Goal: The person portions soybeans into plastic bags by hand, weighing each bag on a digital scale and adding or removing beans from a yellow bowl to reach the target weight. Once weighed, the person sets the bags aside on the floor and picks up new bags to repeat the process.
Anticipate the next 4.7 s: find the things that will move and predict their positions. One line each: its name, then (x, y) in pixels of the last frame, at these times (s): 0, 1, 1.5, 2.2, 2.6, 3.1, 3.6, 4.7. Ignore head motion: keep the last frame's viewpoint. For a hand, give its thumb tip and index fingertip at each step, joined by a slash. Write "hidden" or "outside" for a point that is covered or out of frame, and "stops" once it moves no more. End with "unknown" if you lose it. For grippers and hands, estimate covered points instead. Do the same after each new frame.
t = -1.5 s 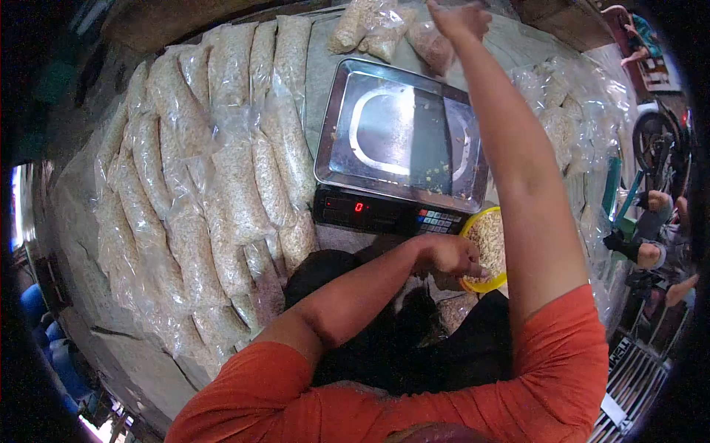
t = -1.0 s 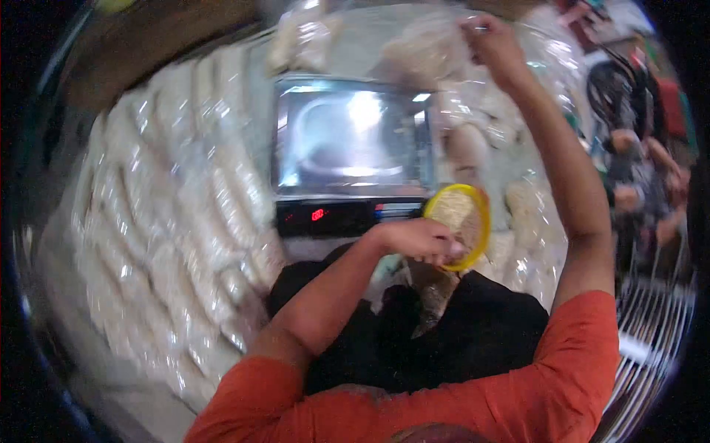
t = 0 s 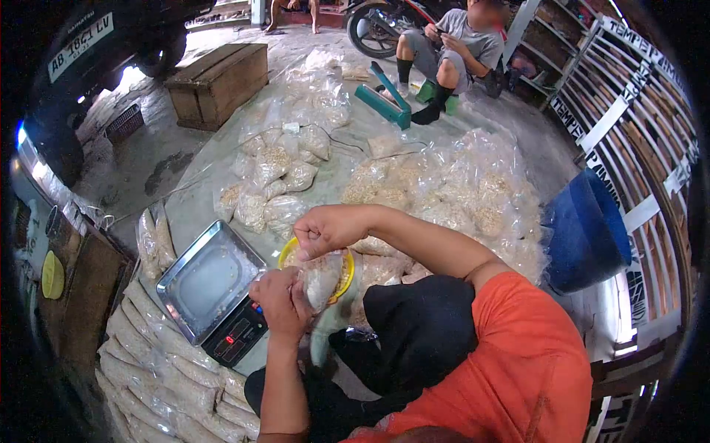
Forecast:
clear plastic bag of soybeans: (318, 277) (305, 259) (206, 254) (223, 267) stops
left hand: (300, 279)/(296, 275) (283, 292)/(276, 292) (192, 287)/(187, 284) (259, 294)/(245, 282) (290, 300)/(265, 283) (320, 314)/(308, 300) (322, 316)/(310, 307) (314, 321)/(305, 316)
right hand: (301, 259)/(314, 248) (290, 207)/(309, 206) (199, 220)/(210, 212) (251, 236)/(259, 231) (286, 229)/(281, 221) (295, 255)/(295, 242) (299, 259)/(300, 245) (235, 273)/(220, 271)

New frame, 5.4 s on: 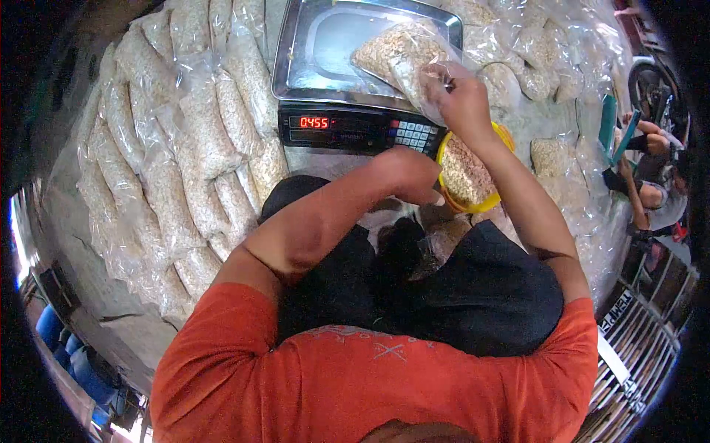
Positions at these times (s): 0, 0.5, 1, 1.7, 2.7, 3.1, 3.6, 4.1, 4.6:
left hand: (435, 202)/(426, 179) (435, 203)/(426, 180) (444, 214)/(433, 190) (442, 203)/(429, 184) (433, 198)/(414, 181) (439, 196)/(418, 181) (437, 193)/(415, 174) (438, 191)/(419, 176) (443, 199)/(428, 182)
right hand: (426, 77)/(429, 69) (506, 149)/(509, 137) (504, 181)/(508, 175) (496, 180)/(500, 173) (465, 133)/(488, 108) (478, 168)/(482, 154) (498, 151)/(487, 146) (497, 113)/(484, 106) (506, 180)/(507, 174)

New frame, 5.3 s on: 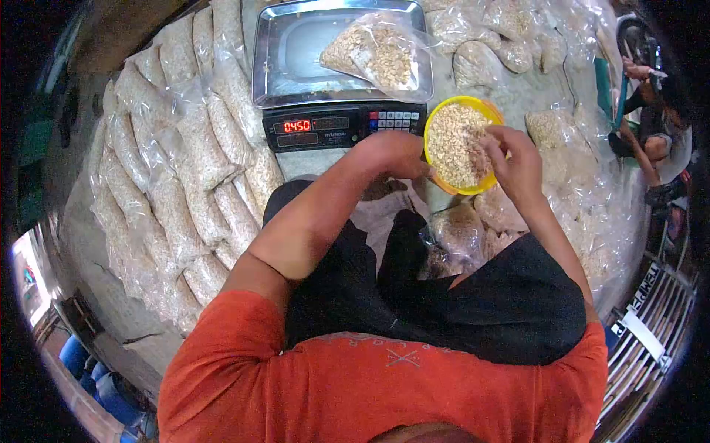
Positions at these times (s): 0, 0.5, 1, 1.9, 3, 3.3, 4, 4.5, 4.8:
clear plastic bag of soybeans: (374, 53) (374, 53) (375, 41) (580, 167) stops
clear plastic bag of soybeans: (477, 64) (477, 64) (477, 64) (477, 64) (531, 87) (502, 152) (367, 38) (360, 38) (360, 38)
left hand: (427, 170)/(423, 165) (421, 175)/(413, 165) (430, 168)/(416, 154) (433, 177)/(424, 161) (470, 140)/(463, 112) (522, 189)/(554, 147) (362, 51)/(364, 44) (444, 152)/(447, 125) (428, 167)/(425, 177)
right hand: (487, 139)/(489, 127) (404, 108)/(438, 38) (420, 42)/(410, 31) (599, 195)/(599, 192) (568, 67)/(565, 60) (565, 104)/(560, 93) (447, 34)/(445, 27) (476, 93)/(482, 81) (511, 132)/(520, 123)

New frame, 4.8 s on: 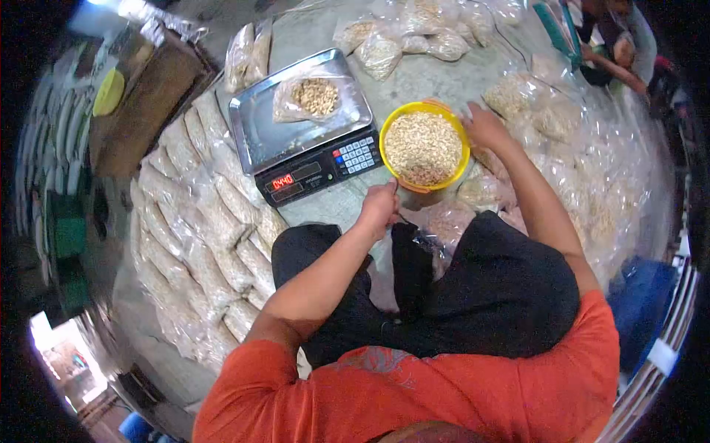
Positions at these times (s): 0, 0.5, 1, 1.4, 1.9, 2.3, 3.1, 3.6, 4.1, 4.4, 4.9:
left hand: (394, 177)/(399, 187) (402, 159)/(399, 154) (437, 202)/(430, 203) (435, 222)/(434, 221) (435, 209)/(442, 211) (431, 209)/(433, 205) (444, 213)/(426, 228) (442, 210)/(429, 219) stops
right hand: (461, 115)/(469, 103) (448, 111)/(450, 105) (422, 116)/(420, 106) (313, 101)/(306, 98) (314, 100)/(308, 99) (305, 95)/(312, 94) (417, 106)/(417, 99) (412, 92)/(414, 80) (426, 96)/(422, 80) (418, 128)/(421, 118) (433, 86)/(434, 66)

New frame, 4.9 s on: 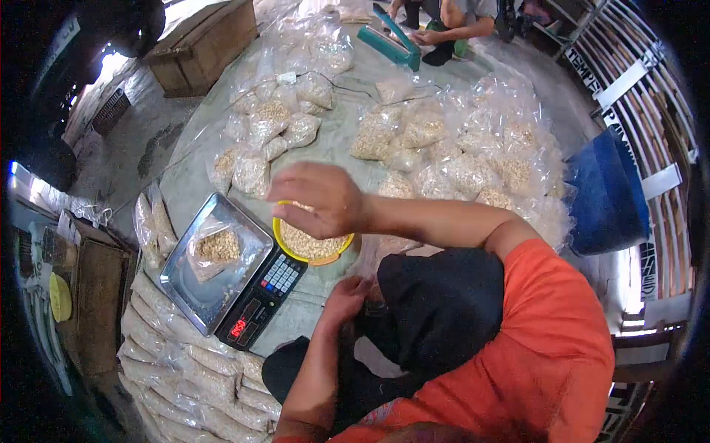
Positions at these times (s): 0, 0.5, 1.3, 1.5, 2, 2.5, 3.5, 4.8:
clear plastic bag of soybeans: (214, 249) (214, 249) (214, 249) (214, 249) (205, 257) (264, 174) hidden hidden
left hand: (368, 273)/(369, 288) (368, 276)/(367, 287) (368, 273)/(366, 287) (365, 273)/(366, 279) (375, 282)/(374, 279) (363, 272)/(362, 274) (374, 274)/(373, 275) (320, 265)/(281, 251)
right hand: (280, 212)/(271, 196) (270, 219)/(273, 197) (302, 232)/(287, 211) (274, 247)/(251, 203) (221, 252)/(191, 233) (258, 138)/(255, 130) (326, 151)/(317, 131) (288, 173)/(301, 170)

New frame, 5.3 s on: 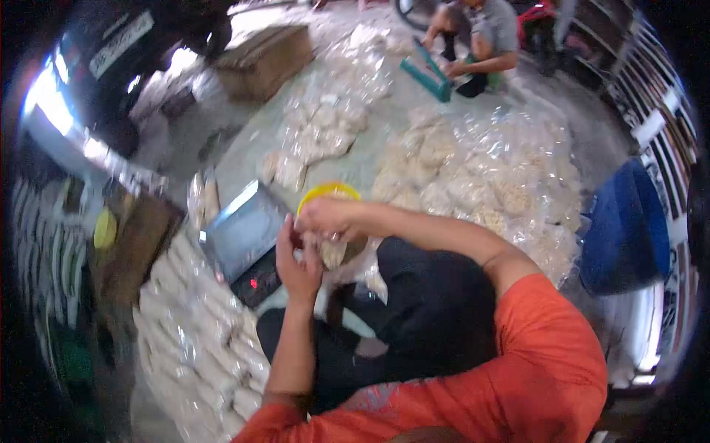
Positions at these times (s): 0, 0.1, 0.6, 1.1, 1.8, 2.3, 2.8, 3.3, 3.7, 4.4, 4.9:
clear plastic bag of soybeans: (331, 248) (334, 247) (317, 219) (239, 209) (247, 224) stops
left hand: (309, 237)/(287, 214) (312, 237)/(290, 216) (293, 250)/(287, 249) (230, 229)/(229, 226) (317, 239)/(315, 238) (331, 236)/(341, 241) (340, 234)/(349, 237) (345, 235)/(356, 237) (338, 236)/(350, 238) (326, 238)/(337, 243) (332, 240)/(338, 241)
right hand: (299, 226)/(305, 234) (302, 222)/(307, 228) (282, 188)/(297, 191) (228, 177)/(239, 177) (292, 182)/(301, 180) (357, 194)/(364, 194) (348, 187)/(351, 188) (345, 191)/(349, 186) (332, 221)/(336, 217) (342, 237)/(342, 233) (340, 232)/(338, 228)

